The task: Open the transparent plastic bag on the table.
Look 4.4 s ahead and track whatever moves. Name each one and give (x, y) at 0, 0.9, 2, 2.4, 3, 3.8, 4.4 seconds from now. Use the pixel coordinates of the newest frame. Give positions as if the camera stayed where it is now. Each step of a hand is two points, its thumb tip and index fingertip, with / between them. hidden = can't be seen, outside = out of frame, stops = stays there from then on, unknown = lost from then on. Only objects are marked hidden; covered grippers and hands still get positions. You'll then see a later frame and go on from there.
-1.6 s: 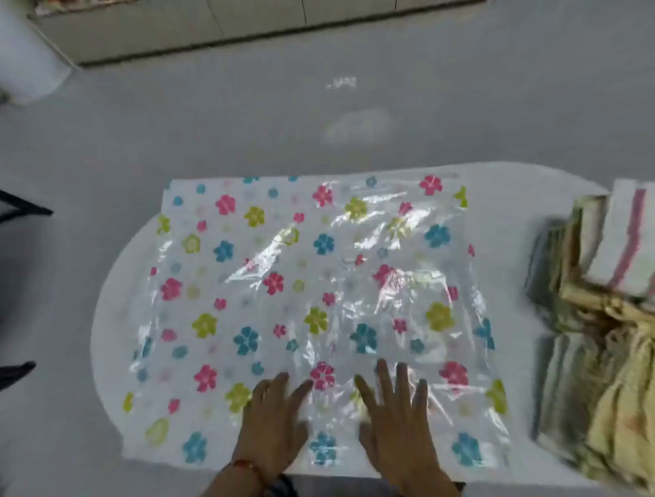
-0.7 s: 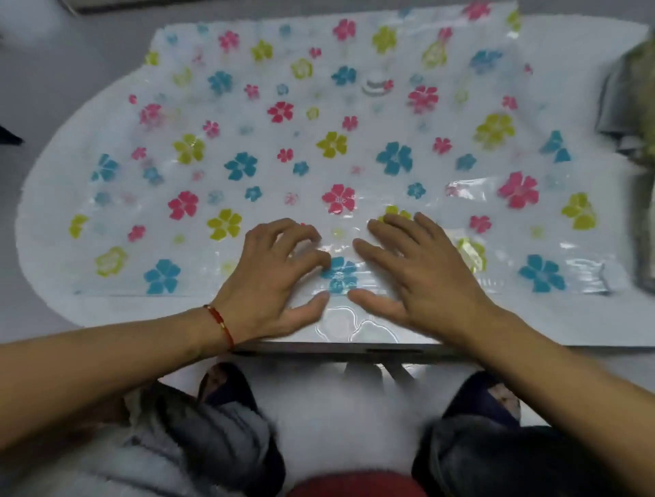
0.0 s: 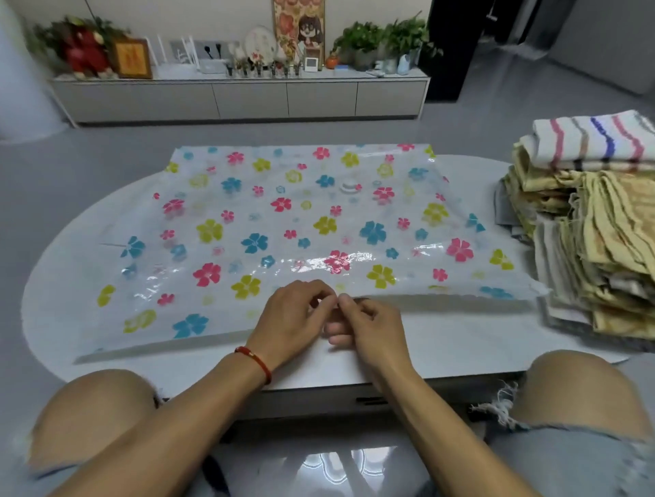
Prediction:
transparent floral plastic bag: (307, 231) (302, 235) (297, 229) (284, 230) (275, 235) (300, 235) (332, 230)
left hand: (333, 297)/(335, 298) (334, 308)/(339, 302) (339, 322)/(340, 279) (338, 324)/(321, 250) (336, 320)/(312, 240) (316, 304)/(324, 242) (275, 263)/(298, 255)
right hand: (342, 294)/(331, 308) (348, 306)/(334, 322) (354, 311)/(343, 302) (369, 324)/(364, 284) (426, 324)/(446, 297) (406, 318)/(405, 284) (342, 328)/(331, 316)

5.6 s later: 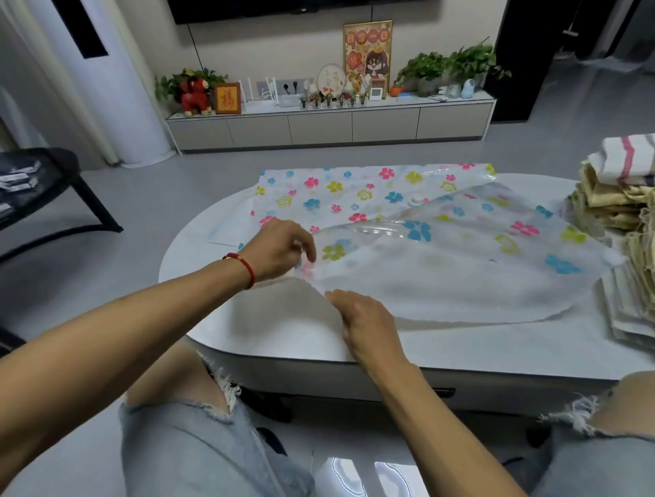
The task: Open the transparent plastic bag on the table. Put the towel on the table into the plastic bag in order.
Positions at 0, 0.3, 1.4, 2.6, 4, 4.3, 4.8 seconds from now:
transparent floral plastic bag: (409, 241) (409, 239) (392, 238) (363, 252) (358, 222) (364, 219) (367, 226)
yellow towel with orange lettering: (646, 256) (646, 256) (646, 256) outside (415, 200) (415, 191) (422, 193)
left hand: (290, 245)/(314, 253) (310, 255)/(323, 232) (355, 267)/(373, 238) (413, 234)/(417, 181) (388, 185)/(418, 135) (392, 193)/(421, 140) (416, 196)/(436, 147)
right hand: (348, 313)/(327, 300) (324, 314)/(317, 294) (390, 302)/(408, 273) outside (427, 208)/(432, 198) (428, 198)/(434, 183) (607, 244)/(582, 237)

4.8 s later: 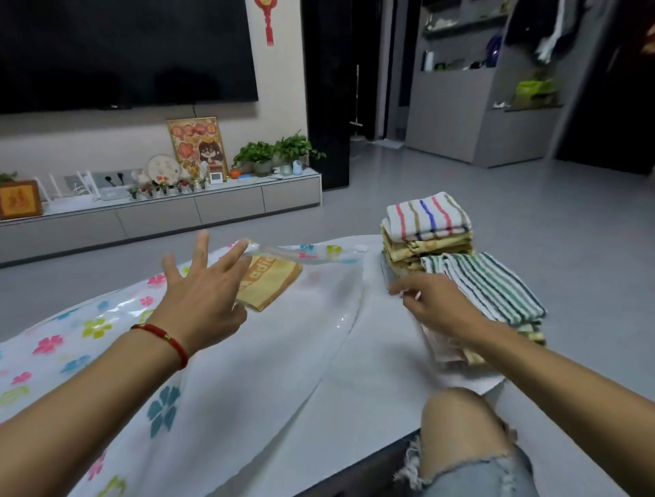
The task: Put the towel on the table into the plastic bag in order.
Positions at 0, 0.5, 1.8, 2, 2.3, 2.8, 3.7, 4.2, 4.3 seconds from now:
transparent floral plastic bag: (194, 348) (209, 346) (211, 347) (210, 350) (185, 352) (175, 353) (154, 382) (143, 401) (152, 401)
green and white striped towel: (486, 287) (452, 287) (466, 285) (466, 283) (344, 331) (203, 343) (183, 343) stops
yellow towel with orange lettering: hidden hidden hidden hidden (475, 296) (475, 296) (463, 298) (473, 304) (456, 306)
left hand: (245, 299)/(252, 247) (259, 294)/(254, 240) (270, 297)/(264, 253) (265, 294)/(259, 245) (243, 291)/(248, 228) (230, 304)/(241, 232) (218, 423)/(214, 380) (184, 402)/(173, 332) (169, 399)/(168, 319)
right hand: (410, 297)/(393, 294) (488, 284)/(479, 263) (483, 288)/(494, 258) (470, 277)/(464, 242) (357, 307)/(340, 302) (205, 340)/(201, 329) (483, 296)/(478, 285) (477, 299)/(454, 275) (453, 295)/(432, 270)

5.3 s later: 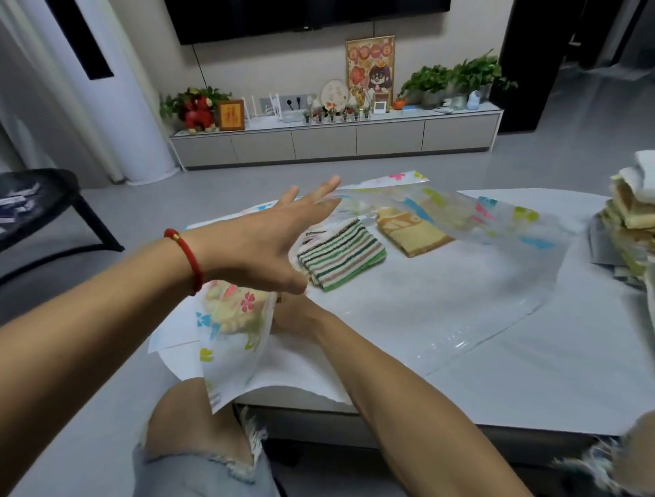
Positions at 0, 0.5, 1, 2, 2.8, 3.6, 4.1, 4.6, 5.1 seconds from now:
transparent floral plastic bag: (353, 277) (354, 279) (355, 280) (377, 283) (350, 277) (363, 255) (380, 272) (379, 279) (344, 285)
green and white striped towel: (341, 253) (349, 239) (373, 249) stops
yellow towel with orange lettering: (241, 305) (269, 294) (262, 284) (278, 277) stops
white towel with pastel pink and purple stripes: hidden hidden hidden outside (457, 284) (432, 211) (427, 219) stops
green and yellow checked towel: hidden hidden hidden hidden outside outside outside outside (486, 328)
left hand: (306, 282)/(343, 192) (301, 275)/(338, 189) (303, 284)/(341, 195) (462, 284)/(464, 238) (439, 212)/(464, 129) (444, 208)/(464, 142) (447, 235)/(464, 177) (435, 255)/(441, 223) (355, 248)/(370, 186)
right hand: (262, 312)/(255, 300) (330, 275)/(332, 250) (273, 291)/(269, 274) outside (492, 270)/(469, 242) (455, 241)/(452, 224) outside outside (501, 320)/(480, 281)

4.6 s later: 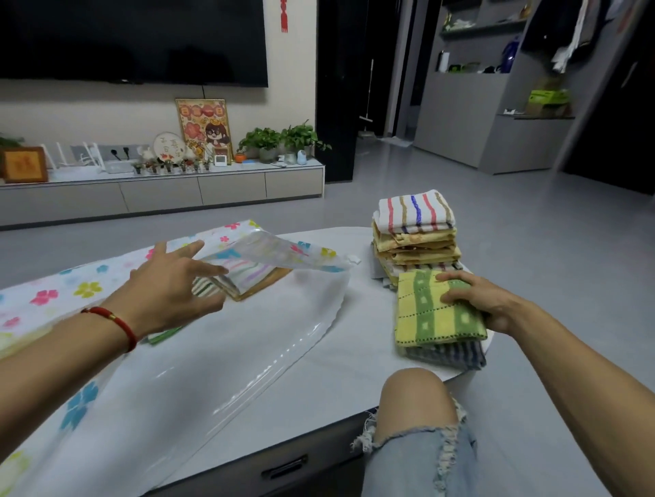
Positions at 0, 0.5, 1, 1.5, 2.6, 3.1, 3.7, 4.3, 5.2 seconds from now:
transparent floral plastic bag: (174, 333) (133, 349) (138, 330) (142, 333) (168, 339) (151, 358) (145, 329) (136, 325) (179, 330)
green and yellow checked towel: (438, 307) (276, 352) (174, 294) (177, 300) (185, 296) stops
blue and grey striped towel: (450, 354) (450, 354) (450, 354) (450, 354) (422, 326) (253, 386) (94, 366) (62, 346) (62, 327)
left hand: (225, 299)/(232, 269) (139, 308)/(156, 245) (128, 272)/(145, 214) (133, 281)/(156, 226) (203, 321)/(209, 276) (128, 437)/(134, 373) (42, 402)/(42, 310) (32, 397)/(17, 302) (253, 318)/(259, 284)
right hand: (441, 302)/(435, 283) (278, 342)/(261, 314) (156, 299)/(175, 273) (171, 302)/(191, 280) (431, 318)/(425, 300) (272, 353)/(253, 334) (132, 349)/(121, 323) (44, 363)/(67, 327) (392, 255)/(385, 254)

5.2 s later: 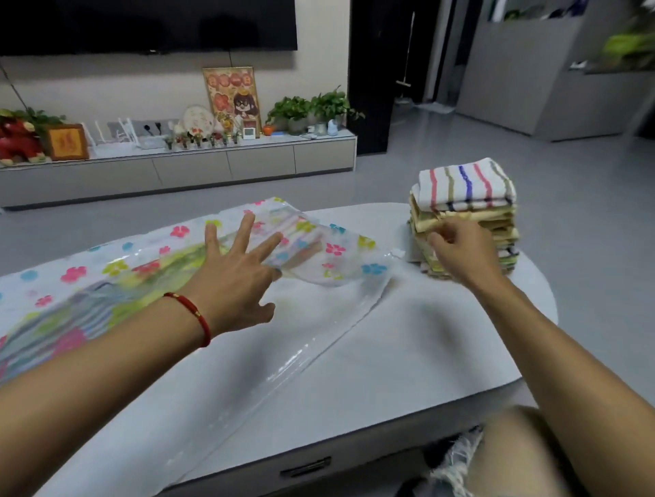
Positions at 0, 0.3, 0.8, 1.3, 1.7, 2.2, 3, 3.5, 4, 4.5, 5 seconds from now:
transparent floral plastic bag: (194, 318) (226, 296) (206, 311) (179, 323) (184, 328) (172, 330) (222, 301) (195, 320) (158, 337) (158, 335) (152, 333)
white towel with red, blue and brown stripes: (464, 184) (457, 185) (468, 198) (293, 283) (306, 280) (311, 276) stops
yellow towel with orange lettering: hidden hidden (459, 195) (459, 195) (459, 195) (459, 195) (453, 201) (474, 221) (57, 377) (167, 373) (166, 355)
left hand: (275, 306)/(282, 268) (280, 278)/(289, 241) (274, 260)/(275, 222) (262, 236)/(261, 200) (266, 238)/(267, 198) (277, 255)/(279, 207) (295, 257)/(294, 214) (251, 282)/(254, 238) (201, 245)/(197, 194) (199, 255)/(203, 203) (194, 252)/(199, 200)
right hand: (436, 237)/(428, 236) (480, 185)/(483, 182) (477, 170)/(464, 168) (323, 279)/(299, 254) (309, 291)/(317, 268) (330, 281)/(333, 261) (469, 217)/(473, 194) (471, 201)/(458, 194) (266, 298)/(263, 276) (202, 355)/(187, 332) (195, 323)/(182, 313)

